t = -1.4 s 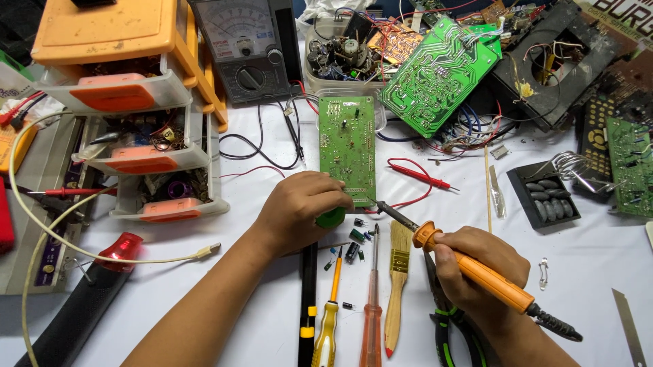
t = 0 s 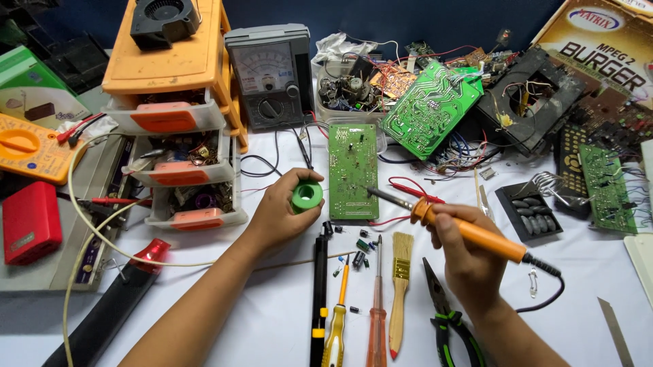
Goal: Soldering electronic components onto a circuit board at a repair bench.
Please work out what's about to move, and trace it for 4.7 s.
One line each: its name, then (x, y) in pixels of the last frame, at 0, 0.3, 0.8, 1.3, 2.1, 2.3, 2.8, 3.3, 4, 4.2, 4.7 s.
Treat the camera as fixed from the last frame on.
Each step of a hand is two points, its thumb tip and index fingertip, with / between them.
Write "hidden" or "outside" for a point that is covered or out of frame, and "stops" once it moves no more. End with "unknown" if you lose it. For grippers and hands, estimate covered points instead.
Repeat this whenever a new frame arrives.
orange-handled soldering iron: (464, 230) (443, 245) (436, 251) (433, 250) (434, 253) (431, 255) (430, 253) (425, 253) (420, 259) stops
green solder wire spool: (306, 196) (305, 197) (303, 201) (307, 201) (308, 210) (312, 214) (313, 217) (317, 217) stops
left hand: (321, 209)/(321, 181) (318, 206)/(319, 187) (320, 207)/(319, 194) (325, 206)/(325, 195) (322, 202)/(320, 199) (326, 204)/(320, 203) stops
right hand: (443, 215)/(435, 210) (425, 234)/(420, 228) (417, 240)/(417, 235) (414, 239)/(415, 233) (411, 241)/(411, 234) (410, 243)/(410, 237) (408, 242)/(410, 235) (404, 244)/(406, 235) (398, 246)/(399, 237) stops

